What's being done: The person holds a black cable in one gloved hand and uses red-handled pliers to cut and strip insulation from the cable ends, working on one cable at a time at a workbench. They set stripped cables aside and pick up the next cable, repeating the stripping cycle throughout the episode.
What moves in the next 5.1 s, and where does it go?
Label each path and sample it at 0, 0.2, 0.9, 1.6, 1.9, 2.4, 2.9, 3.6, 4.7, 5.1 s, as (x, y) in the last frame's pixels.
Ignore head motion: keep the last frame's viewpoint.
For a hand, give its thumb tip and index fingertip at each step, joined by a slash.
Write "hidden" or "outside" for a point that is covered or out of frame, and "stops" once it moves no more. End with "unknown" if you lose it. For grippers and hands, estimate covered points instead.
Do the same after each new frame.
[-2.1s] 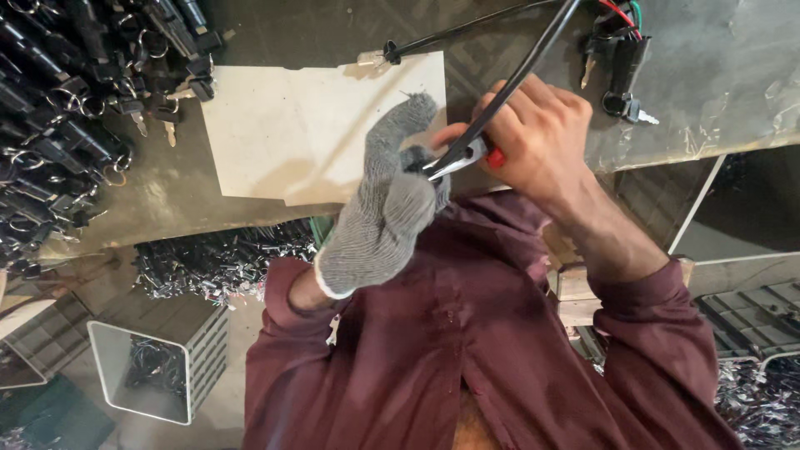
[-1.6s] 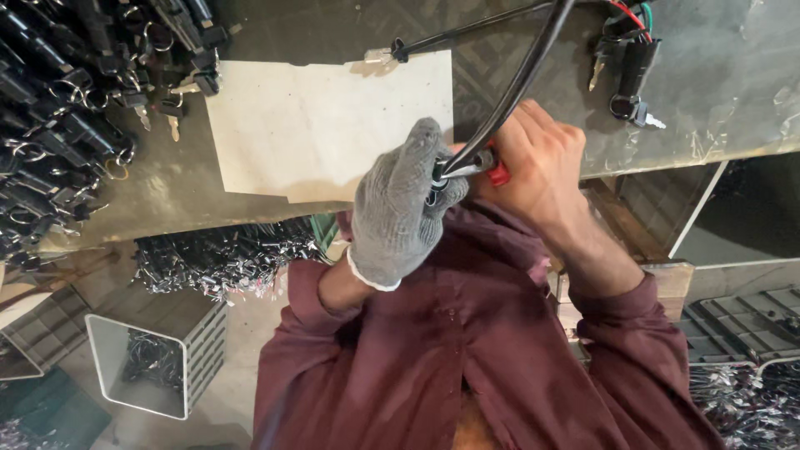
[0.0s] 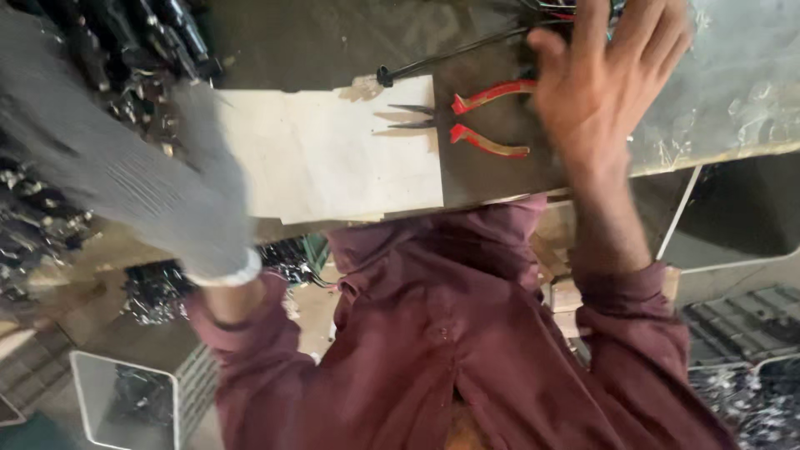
black cable with ignition switch: hidden hidden (437, 229) (523, 222) (570, 252) (404, 133) (375, 182) (404, 120) (457, 108) (440, 107)
left hand: (224, 120)/(92, 88) (421, 147)/(383, 85) (456, 195)/(465, 169) (496, 235)/(521, 219) (543, 277)/(542, 256) (430, 150)/(426, 113) (452, 180)/(429, 138) (474, 193)/(480, 146) (412, 153)/(419, 124) (428, 163)/(444, 134)

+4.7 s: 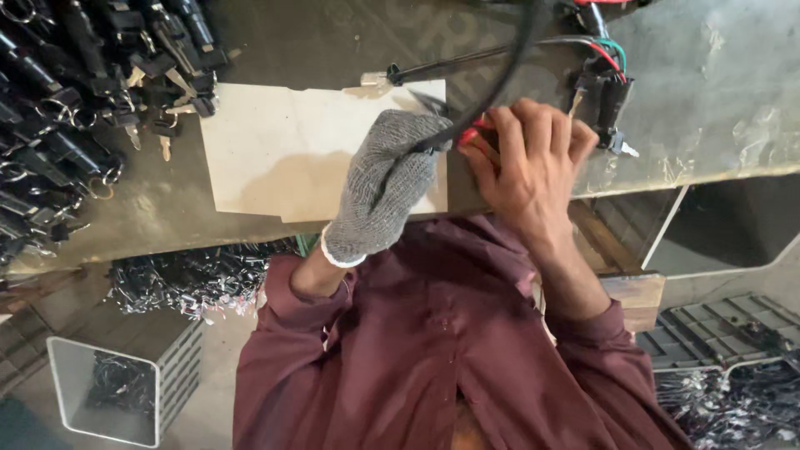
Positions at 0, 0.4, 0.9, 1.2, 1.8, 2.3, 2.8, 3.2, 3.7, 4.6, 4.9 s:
red-handled needle-nose pliers: (470, 130) (474, 123) (467, 124) (470, 124) (488, 127) (493, 162) (479, 157) (476, 168) (481, 176) (466, 116) (466, 116)
black cable with ignition switch: (472, 115) (457, 114) (418, 119) (428, 136) (382, 153) (511, 140) (496, 136) (506, 137) (501, 128) hidden hidden
black cable with ignition switch: (552, 40) (552, 40) (552, 40) (552, 40) (552, 40) (552, 40) (552, 40) (552, 40) (552, 40) (552, 40) (646, 118)
left hand: (424, 159)/(432, 128) (443, 172)/(458, 141) (431, 201)/(433, 172) (443, 208)/(436, 180) (423, 228)/(419, 203) (428, 196)/(440, 145) (449, 226)/(428, 151) (459, 208)/(429, 142) (439, 181)/(429, 139) (168, 108)/(110, 71) (507, 216)/(502, 146)
right hand: (456, 148)/(492, 108) (464, 142)/(496, 110) (444, 143)/(482, 103) (444, 140)/(483, 104) (458, 146)/(496, 110) (496, 165)/(487, 136) (470, 156)/(478, 136) (456, 165)/(478, 146) (468, 183)/(484, 155) (557, 91)/(608, 47) (638, 132)/(644, 136)

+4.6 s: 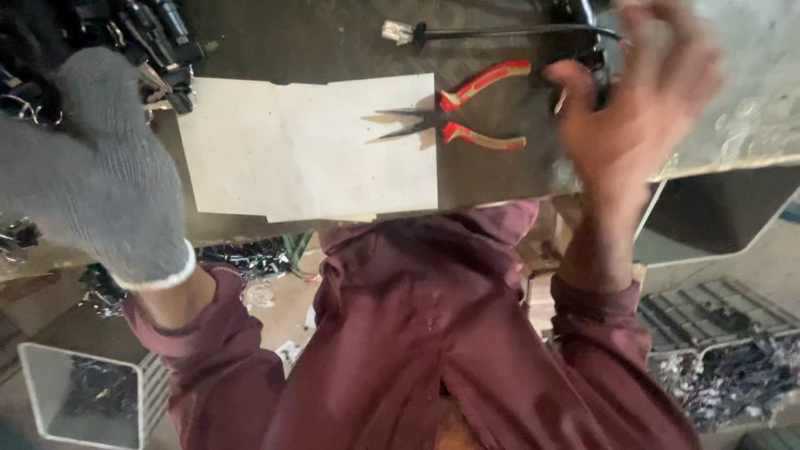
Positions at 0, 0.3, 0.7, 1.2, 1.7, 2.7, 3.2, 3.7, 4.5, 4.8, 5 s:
black cable with ignition switch: (562, 27) (633, 118) (473, 154) (424, 232) (550, 345) (365, 150) (396, 142) (440, 126) (441, 102) (358, 74) (415, 81)
left hand: (134, 107)/(66, 68) (494, 214)/(488, 143) (432, 227)/(439, 210) (384, 183)/(393, 161) (504, 286)/(502, 241) (429, 158)/(429, 134) (464, 190)/(449, 154) (458, 181)/(463, 144) (458, 176)/(463, 148) (367, 143)/(384, 106) (393, 142)/(404, 122)
right hand: (543, 85)/(593, 41) (623, 129)/(629, 133) (497, 133)/(459, 155) (429, 245)/(437, 229) (560, 279)/(527, 279) (466, 168)/(456, 129) (467, 178)/(473, 141) (460, 182)/(462, 185) (473, 179)/(461, 128) (430, 165)/(472, 75) (437, 136)/(471, 80)

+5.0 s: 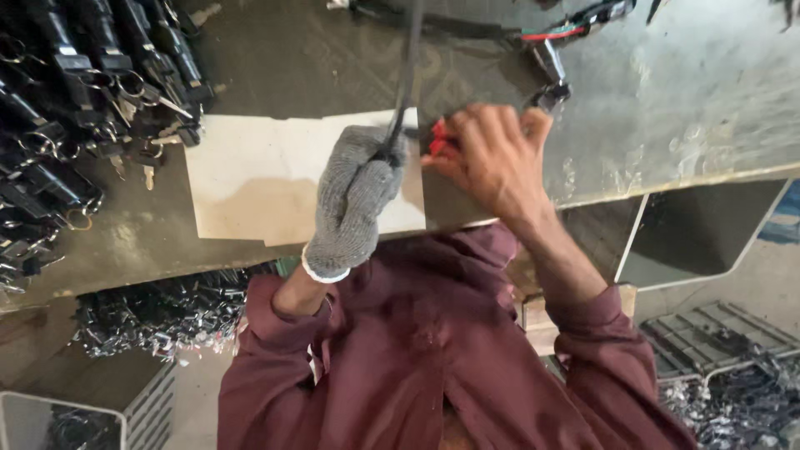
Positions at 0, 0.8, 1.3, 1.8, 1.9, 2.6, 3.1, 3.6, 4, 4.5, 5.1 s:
red-handled needle-nose pliers: (440, 139) (458, 176) (455, 181) (467, 196) (463, 195) (463, 204) (440, 167) (455, 146) stops
black cable with ignition switch: (401, 106) (471, 157) (460, 152) (464, 155) (462, 153) (486, 205) (321, 161) hidden hidden hidden hidden
black cable with ignition switch: (512, 35) hidden hidden hidden hidden hidden hidden hidden (594, 167) (408, 198) (559, 263)
left hand: (385, 165)/(394, 148) (429, 215)/(430, 165) (441, 220)/(407, 156) (418, 210)/(412, 170) (408, 211)/(409, 173) (440, 263)/(450, 191) (352, 185)/(343, 158) (441, 163)/(408, 100) (483, 214)/(478, 189) (368, 199)/(376, 168) (545, 291)/(540, 263)
right hand: (426, 164)/(454, 113) (422, 164)/(468, 158) (443, 186)/(451, 162) (463, 200)/(474, 185) (459, 202)/(469, 186) (399, 204)/(441, 187) (404, 185)/(445, 146) (582, 42)/(589, 58) (616, 154)/(554, 183) (422, 204)/(445, 212) (662, 286)/(629, 259)

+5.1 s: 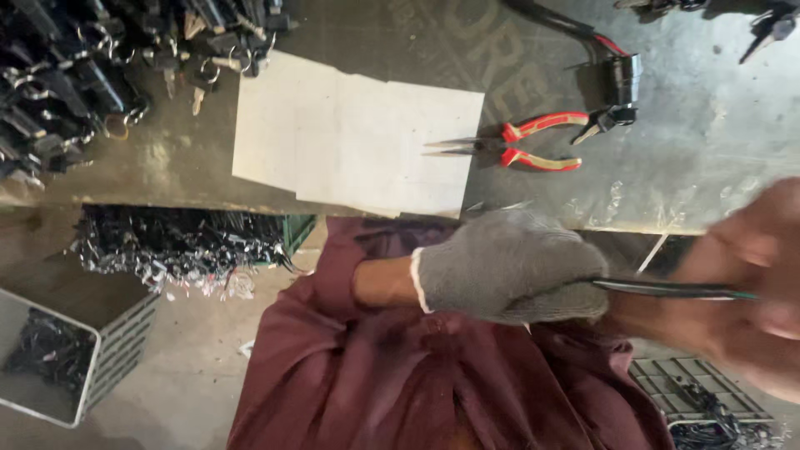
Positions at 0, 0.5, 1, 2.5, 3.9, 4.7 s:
red-handled needle-nose pliers: (512, 145) (512, 145) (512, 145) (512, 145) (530, 180) (528, 182)
black cable with ignition switch: (612, 285) (460, 114) (403, 165) (440, 194) (536, 152) (546, 145)
left hand: (576, 309)/(575, 281) (454, 161)/(475, 132) (470, 180)/(451, 137) (491, 212)/(495, 198) (492, 230)/(503, 146) (464, 179)/(478, 140)
right hand: (735, 332)/(709, 298) (471, 177)/(470, 122) (495, 178)/(508, 139) (479, 221)/(450, 191) (493, 160)/(520, 138) (510, 188)/(527, 172)

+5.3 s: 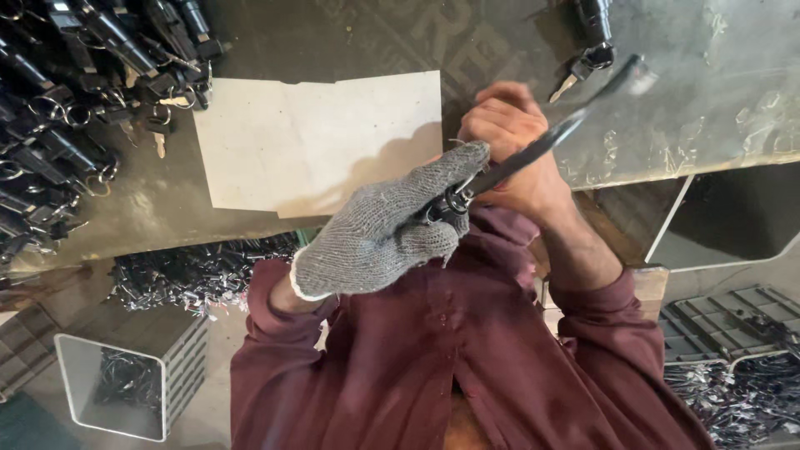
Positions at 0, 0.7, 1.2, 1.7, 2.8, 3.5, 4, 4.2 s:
red-handled needle-nose pliers: (495, 131) (495, 84) stops
black cable with ignition switch: (594, 19) outside (473, 105) (441, 210) (427, 82) (375, 151) (423, 121) (408, 123)
left hand: (454, 237)/(470, 159) (413, 112)/(375, 33) (467, 174)/(474, 168) (368, 184)/(402, 123) (401, 140)/(432, 114) (459, 177)/(444, 143) (460, 162)/(444, 110) (464, 190)/(469, 135)
right hand: (457, 178)/(477, 147) outside (535, 77)/(495, 56) (440, 227)/(437, 204) (544, 58)/(573, 33) (483, 164)/(464, 127) (465, 166)/(449, 161) (462, 153)/(444, 140)

